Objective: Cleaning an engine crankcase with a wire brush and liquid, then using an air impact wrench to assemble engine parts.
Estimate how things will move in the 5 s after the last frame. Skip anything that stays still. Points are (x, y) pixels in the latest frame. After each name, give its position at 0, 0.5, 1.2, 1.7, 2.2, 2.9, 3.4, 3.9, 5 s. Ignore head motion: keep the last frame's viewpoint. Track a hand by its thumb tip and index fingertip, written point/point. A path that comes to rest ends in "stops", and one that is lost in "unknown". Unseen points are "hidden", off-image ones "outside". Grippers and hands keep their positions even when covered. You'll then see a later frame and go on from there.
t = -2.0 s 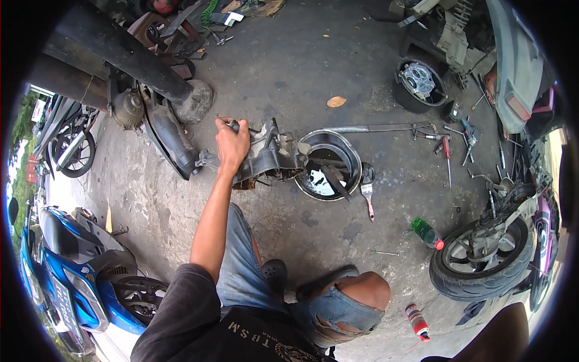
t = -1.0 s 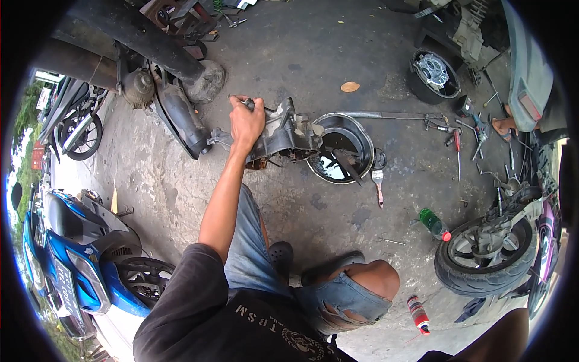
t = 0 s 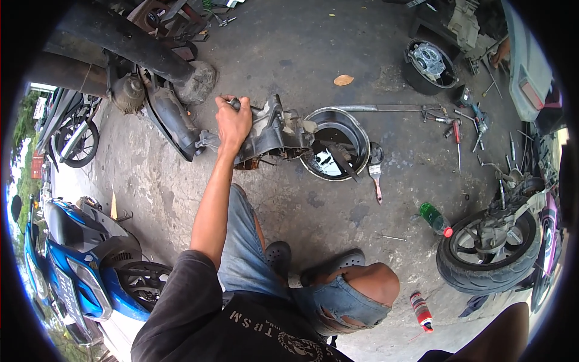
wooden wire brush: (342, 160) (340, 153) (344, 124) (317, 128) (325, 126) (309, 125) (333, 124) (336, 123) (330, 133)
left hand: (245, 99)/(230, 100) (241, 107)/(226, 109) (235, 106)/(221, 107) (230, 105)/(216, 105) (232, 104)/(219, 106) (233, 103)/(220, 105) (236, 104)/(224, 104) (244, 99)/(230, 100) (235, 99)/(219, 102)
right hand: (508, 112)/(488, 94) (346, 159)/(352, 151) (349, 137)/(346, 148) (325, 134)/(328, 149) (327, 133)/(332, 148) (325, 132)/(326, 148) (333, 130)/(342, 144) (338, 136)/(342, 150) (326, 154)/(334, 162)

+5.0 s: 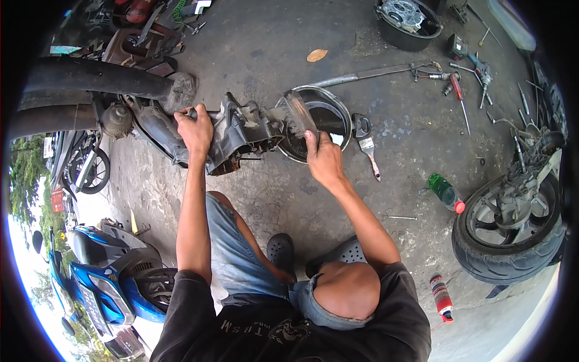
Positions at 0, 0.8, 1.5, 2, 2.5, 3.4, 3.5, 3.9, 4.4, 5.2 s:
gray metal engine crankcase: (238, 133) (240, 130) (239, 127) (237, 129) (235, 129) (236, 129) (234, 130) (234, 131) (234, 132) (202, 146)
wooden wire brush: (300, 114) (291, 114) (290, 107) (284, 106) (276, 103) (275, 109) (275, 108) (269, 108) (268, 110) (283, 111)
right hand: (303, 138)/(318, 145) (294, 134)/(311, 143) (292, 129)/(310, 135) (285, 129)/(304, 135) (277, 125)/(300, 128) (280, 126)/(301, 129) (277, 129)/(299, 131) (269, 130)/(295, 130) (269, 128)/(297, 126) (290, 137)/(290, 147)

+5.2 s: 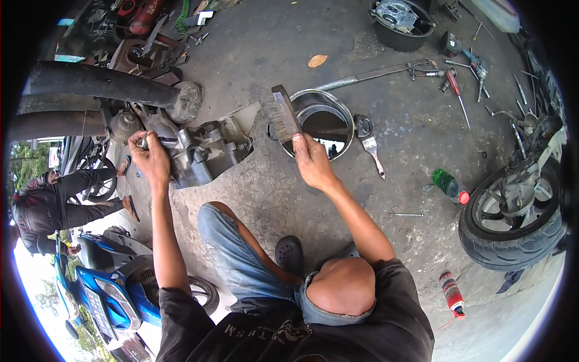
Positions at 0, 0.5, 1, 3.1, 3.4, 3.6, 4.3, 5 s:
gray metal engine crankcase: (208, 149) (202, 146) (214, 157) (127, 2) outside outside (164, 21) (158, 18)
wooden wire brush: (285, 113) (268, 107) (316, 134) (121, 22) hidden hidden hidden hidden
left hand: (147, 132)/(146, 134) (134, 122)/(133, 123) (165, 114)/(159, 115) (109, 3)/(106, 17) unknown
right hand: (292, 137)/(293, 147) (279, 125)/(293, 128) (328, 146)/(332, 140) (110, 60)/(141, 23) (135, 23)/(144, 10) (131, 27)/(139, 14) (158, 33)/(163, 35) (154, 24)/(152, 27)

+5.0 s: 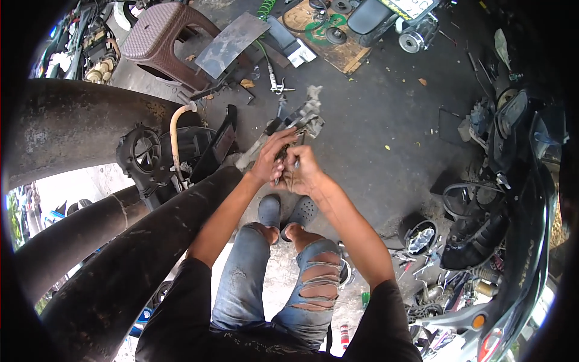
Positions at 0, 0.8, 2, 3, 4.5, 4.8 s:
gray metal engine crankcase: (291, 127) (275, 112) (256, 114) (267, 126) (263, 97) (261, 98)
metal air gun with green coiled hose: (276, 83) (276, 83) (282, 86) (279, 65) (283, 90) (273, 79)
left hand: (288, 164)/(294, 136) (309, 114)/(305, 107) (286, 117)/(263, 111) (260, 109)/(255, 92) (246, 77)/(243, 66) (243, 80)/(239, 69)
right hand: (287, 159)/(284, 164) (316, 113)/(307, 116) (276, 82)/(273, 81) (288, 78)/(278, 67) (295, 103)/(294, 97) (281, 95)/(287, 90)

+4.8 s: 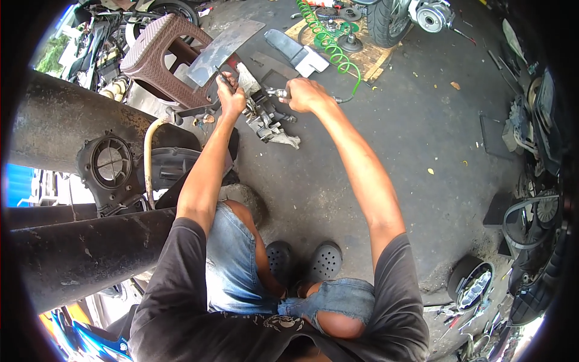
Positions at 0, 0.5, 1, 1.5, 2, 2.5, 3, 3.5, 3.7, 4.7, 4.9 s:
gray metal engine crankcase: (262, 110) (259, 110) (261, 115) (261, 119) (279, 124) (275, 121) stops
metal air gun with green coiled hose: (281, 93) (274, 93) (292, 109) (306, 122) (307, 130) (299, 134) (302, 143) (293, 143) (295, 146) (298, 130) (300, 137)
left hand: (239, 88)/(232, 74) (238, 90)/(229, 77) (248, 111)/(239, 93) (243, 102)/(240, 83) (260, 114)/(268, 93) (256, 117)/(264, 94) (255, 126)/(258, 101) (252, 121)/(257, 98) (255, 119)/(259, 95) stops
right hand: (284, 101)/(292, 96) (278, 105)/(286, 97) (292, 113)/(296, 105) (317, 124)/(306, 115) (319, 132)/(315, 119) (315, 131)/(312, 122) (317, 143)/(315, 132) (306, 140)/(304, 134) (308, 139)/(302, 132) (309, 128)/(309, 120) (315, 132)/(314, 124)

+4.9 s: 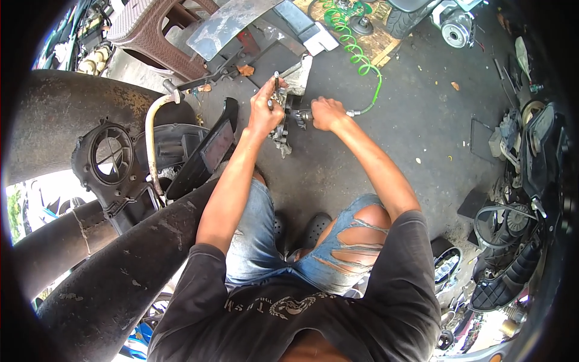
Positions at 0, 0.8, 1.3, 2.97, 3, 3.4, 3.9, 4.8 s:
metal air gun with green coiled hose: (304, 116) (304, 129) (299, 141) (306, 95) (309, 92) (314, 75) (316, 77) (343, 125)
left hand: (269, 101)/(280, 80) (269, 100)/(280, 81) (268, 100)/(280, 80) (268, 99)/(279, 79) (269, 99)/(280, 79) (270, 100)/(282, 79) (277, 97)/(283, 79) (293, 58)/(272, 76)
right hand: (321, 116)/(320, 106) (306, 134)/(313, 128) (305, 144)/(311, 137) (319, 104)/(323, 92) (321, 101)/(326, 89) (324, 89)/(333, 76) (324, 88)/(328, 75) (356, 131)/(351, 119)

